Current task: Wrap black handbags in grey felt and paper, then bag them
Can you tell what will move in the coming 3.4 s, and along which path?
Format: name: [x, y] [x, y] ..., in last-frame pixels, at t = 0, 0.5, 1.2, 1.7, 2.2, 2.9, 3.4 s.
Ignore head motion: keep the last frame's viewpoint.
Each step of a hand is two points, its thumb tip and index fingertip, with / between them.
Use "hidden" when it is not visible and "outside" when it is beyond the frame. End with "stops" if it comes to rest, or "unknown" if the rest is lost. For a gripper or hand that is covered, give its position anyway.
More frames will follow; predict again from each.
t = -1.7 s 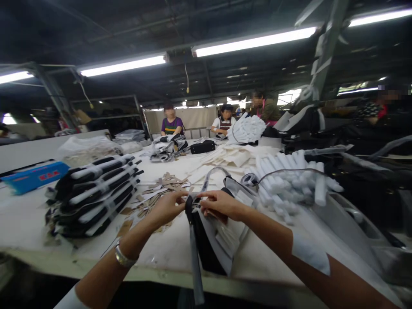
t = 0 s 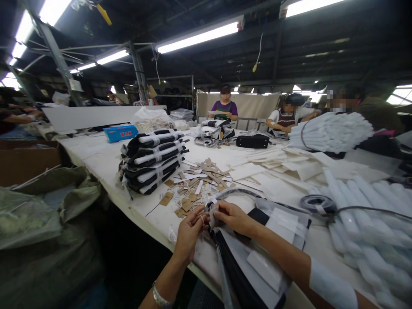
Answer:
clear plastic strip: [207, 216] [206, 218] [211, 217] [203, 221] [201, 245] hidden hidden
left hand: [206, 215]/[204, 206] [209, 216]/[202, 203] [211, 221]/[216, 199] [202, 216]/[193, 203] [200, 253]/[201, 241] unknown
right hand: [213, 212]/[213, 214] [211, 217]/[208, 195] [213, 225]/[208, 197] [216, 208]/[212, 196] [208, 229]/[203, 227] [217, 219]/[209, 220] [304, 242]/[293, 246]

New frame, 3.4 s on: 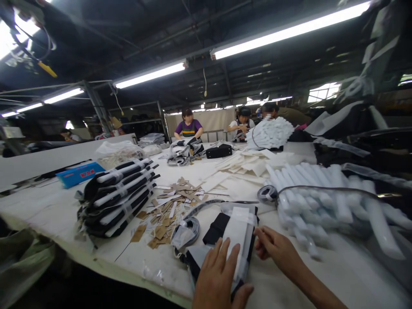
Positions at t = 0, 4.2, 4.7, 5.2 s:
black handbag wrapped in felt and paper: [225, 243] [185, 170] stops
right hand: [251, 229]/[249, 236] outside outside unknown

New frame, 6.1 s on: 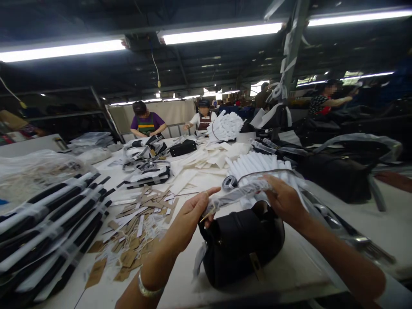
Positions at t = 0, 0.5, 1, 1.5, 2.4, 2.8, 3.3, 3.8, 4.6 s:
black handbag with gold clasp: [241, 245] [244, 243] [241, 243] [231, 259] [221, 242] stops
grey felt sheet: hidden hidden hidden hidden hidden hidden hidden [208, 181] [216, 231]
left hand: [210, 195]/[220, 193] [205, 216]/[208, 208] [208, 223]/[204, 209] [194, 213]/[196, 224] [212, 266]/[226, 251] [216, 285]/[229, 262] [213, 280]/[229, 261] [215, 269]/[227, 259] [212, 275]/[227, 258]
right hand: [261, 188]/[253, 186] [275, 183]/[269, 178] [279, 212]/[265, 211] [253, 207]/[254, 211] [247, 257]/[229, 249] [235, 254]/[227, 248] [221, 222]/[215, 221] [212, 185]/[215, 185] [244, 249]/[233, 243]

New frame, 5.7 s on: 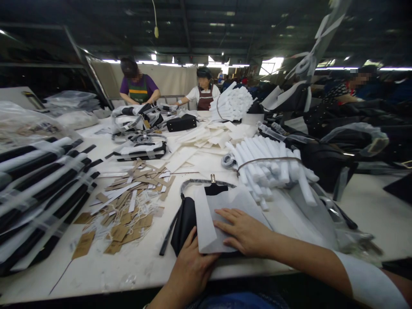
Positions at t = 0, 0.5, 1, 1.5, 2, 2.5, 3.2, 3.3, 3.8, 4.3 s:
black handbag with gold clasp: [212, 223] [214, 223] [219, 226] [222, 222] [221, 223] [218, 220] [221, 231] [221, 229] [218, 230] [220, 222]
grey felt sheet: [227, 220] [229, 220] [229, 222] [223, 223] [222, 225] [218, 219] [208, 203] [208, 203] [214, 215] [220, 220]
left hand: [211, 259]/[228, 246] [213, 266]/[224, 253] [251, 251]/[247, 220] [217, 247]/[223, 227] [215, 253]/[222, 231] [218, 251]/[218, 223] [199, 223]/[204, 227] [200, 224]/[205, 228] [210, 239]/[214, 220] [215, 256]/[223, 232]
right hand: [224, 246]/[214, 226] [223, 250]/[213, 227] [226, 250]/[215, 227] [230, 249]/[220, 222] [230, 240]/[220, 225] [233, 237]/[222, 213] [213, 221]/[220, 223] [214, 221]/[221, 225] [226, 231]/[218, 218] [240, 260]/[226, 228]

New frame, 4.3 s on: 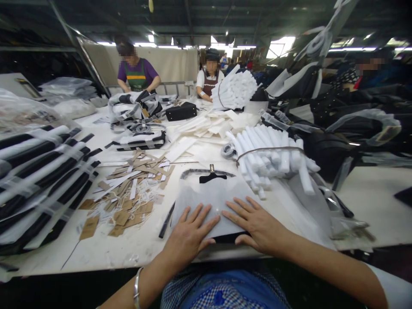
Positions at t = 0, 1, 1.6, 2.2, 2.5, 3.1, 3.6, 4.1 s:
left hand: [211, 240]/[220, 219] [198, 238]/[218, 224] [204, 241]/[220, 225] [209, 234]/[216, 216] [205, 234]/[215, 216] [201, 216]/[210, 208] [201, 218]/[215, 211] [202, 219]/[216, 211]
right hand: [235, 244]/[222, 215] [228, 239]/[219, 211] [237, 238]/[222, 218] [230, 222]/[221, 204] [231, 223]/[222, 205] [227, 217]/[219, 205] [229, 220]/[220, 212] [229, 219]/[221, 216]

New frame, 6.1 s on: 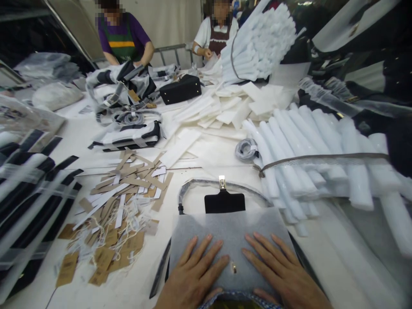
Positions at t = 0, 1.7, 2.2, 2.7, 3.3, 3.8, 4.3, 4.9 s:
black handbag with gold clasp: [232, 253] [224, 227] [224, 233] [224, 239] [238, 267] [231, 273] stops
grey felt sheet: [232, 253] [226, 235] [226, 241] [225, 247] [241, 274] [235, 290] stops
left hand: [220, 287]/[227, 258] [214, 225]/[218, 220] unknown

